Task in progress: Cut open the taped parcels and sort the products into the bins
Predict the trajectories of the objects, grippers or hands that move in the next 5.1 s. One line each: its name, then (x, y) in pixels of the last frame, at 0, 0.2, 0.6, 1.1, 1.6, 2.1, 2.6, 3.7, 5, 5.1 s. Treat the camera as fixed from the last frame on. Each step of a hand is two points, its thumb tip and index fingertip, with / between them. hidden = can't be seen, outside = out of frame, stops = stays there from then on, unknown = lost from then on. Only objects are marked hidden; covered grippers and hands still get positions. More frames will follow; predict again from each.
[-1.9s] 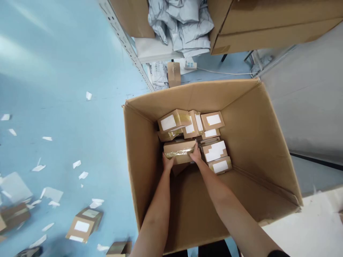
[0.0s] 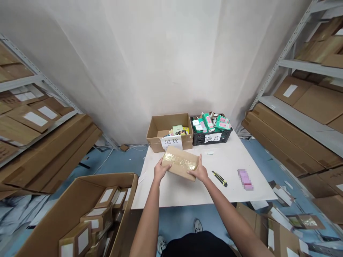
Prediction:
taped cardboard parcel: (180, 163) (186, 165) (192, 161) (191, 161) (193, 163) (194, 161) (191, 164) (192, 162) (186, 159) (186, 159)
black and yellow utility knife: (220, 178) (220, 178) (220, 178) (219, 177) (219, 175) (206, 147) (185, 149) (216, 166) (211, 162) (213, 163)
left hand: (171, 166)/(165, 157) (181, 169)/(177, 156) (195, 187)/(199, 175) (190, 166)/(185, 150) (191, 167)/(186, 152) (193, 168)/(187, 151) (190, 168)/(187, 153) (191, 165)/(186, 153) (191, 161)/(188, 153) (191, 161)/(188, 153)

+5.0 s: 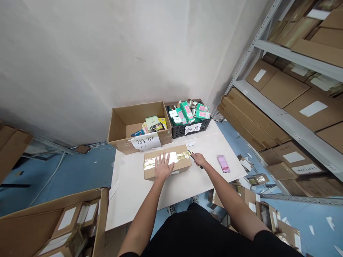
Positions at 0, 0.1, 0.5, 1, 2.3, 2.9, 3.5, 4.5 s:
taped cardboard parcel: (167, 161) (167, 161) (167, 162) (169, 162) (167, 167) (170, 166) (170, 165) (187, 163)
black and yellow utility knife: (195, 159) (196, 160) (201, 163) (185, 141) (191, 152) (198, 163) (199, 168) hidden
left hand: (173, 163)/(169, 154) (173, 162)/(168, 154) (171, 161)/(168, 153) (159, 166)/(155, 167) (175, 180)/(174, 160) (184, 173)/(175, 159) (184, 172)/(175, 158) (183, 173)/(180, 164)
right hand: (191, 153)/(194, 159) (192, 154)/(195, 161) (197, 157)/(198, 164) (180, 144)/(186, 143) (189, 154)/(191, 153) (196, 159)/(197, 165) (197, 166)/(199, 173) unknown

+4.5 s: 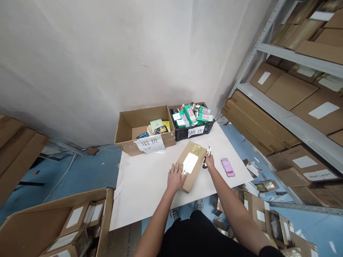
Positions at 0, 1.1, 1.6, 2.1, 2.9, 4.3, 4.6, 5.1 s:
taped cardboard parcel: (190, 165) (174, 166) (169, 168) (175, 168) (180, 172) (179, 168) (181, 167) (181, 166)
black and yellow utility knife: hidden (191, 171) (182, 175) (177, 166) (171, 155) (179, 160) (197, 179) (204, 166)
left hand: (185, 175)/(182, 166) (163, 176)/(161, 175) (163, 181)/(160, 176) (174, 167)/(167, 153) (179, 169)/(170, 157) (178, 172)/(169, 157) (177, 171)/(169, 157) (179, 167)/(169, 157)

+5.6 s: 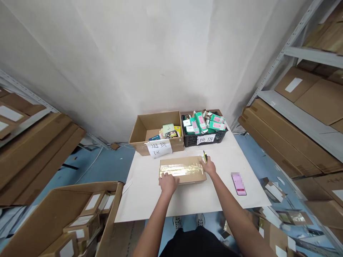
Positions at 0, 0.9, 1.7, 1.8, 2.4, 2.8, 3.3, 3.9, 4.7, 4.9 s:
taped cardboard parcel: (182, 171) (182, 169) (181, 167) (180, 167) (181, 168) (181, 168) (181, 168) (196, 170) (187, 176) (188, 175)
black and yellow utility knife: (205, 157) (195, 164) (215, 169) (210, 167) (210, 170) (211, 176) (208, 169) (209, 146) (200, 155) (208, 149)
left hand: (179, 176)/(173, 172) (191, 171)/(182, 160) (189, 167)/(182, 158) stops
right hand: (201, 160)/(205, 159) (198, 166)/(194, 165) (212, 164)/(212, 168) (207, 162)/(207, 167) (205, 166)/(208, 169) (206, 169)/(209, 173) (203, 169)/(207, 171) (204, 149)/(210, 149) (197, 159)/(202, 155) (207, 150)/(207, 153)

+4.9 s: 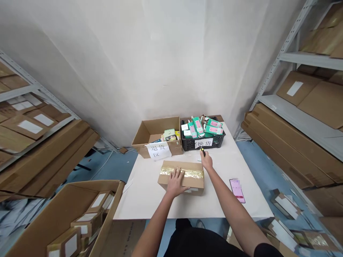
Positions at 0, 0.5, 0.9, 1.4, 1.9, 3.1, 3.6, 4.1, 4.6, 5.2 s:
taped cardboard parcel: (181, 177) (181, 173) (181, 174) (180, 173) hidden (170, 173) (170, 175) (161, 172) (168, 176) (166, 182)
black and yellow utility knife: (203, 152) (208, 172) (211, 179) (211, 190) (214, 200) (213, 186) stops
right hand: (201, 153)/(202, 156) (206, 169)/(207, 175) (206, 172)/(208, 179) (206, 181)/(207, 188) (212, 190)/(214, 194) (181, 172)/(185, 162) (182, 169)/(192, 160) (171, 169)/(178, 159) (177, 180)/(175, 176) (172, 166)/(169, 159)

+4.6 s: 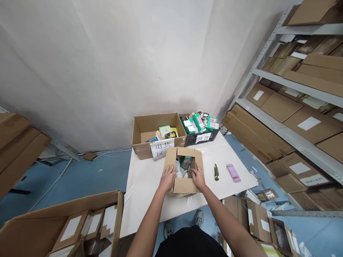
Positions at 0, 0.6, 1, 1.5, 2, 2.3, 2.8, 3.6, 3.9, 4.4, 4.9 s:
taped cardboard parcel: (184, 171) (183, 178) (183, 172) (177, 176) (158, 187) (158, 186) (161, 184) (149, 184) (144, 184) (142, 186) (140, 184)
green product carton: (186, 163) (186, 163) (186, 163) (174, 160) (138, 171) (135, 175) (142, 178) (185, 161) (188, 171) (191, 175) (203, 167)
left hand: (176, 174)/(177, 171) (181, 201)/(178, 180) (182, 204)/(178, 192) (172, 198)/(170, 199) (159, 201)/(155, 198) (155, 200)/(153, 192) (157, 199)/(156, 190) (140, 202)/(139, 184) (135, 205)/(137, 188) (136, 198)/(137, 185) (193, 172)/(189, 161)
right hand: (194, 173)/(190, 170) (185, 161)/(180, 155) (185, 157)/(183, 149) (176, 164)/(174, 159) (150, 174)/(149, 162) (145, 173)/(147, 162) (153, 175)/(153, 168) (193, 163)/(194, 158) (192, 180)/(193, 175) (187, 178)/(190, 170) (194, 176)/(196, 169)

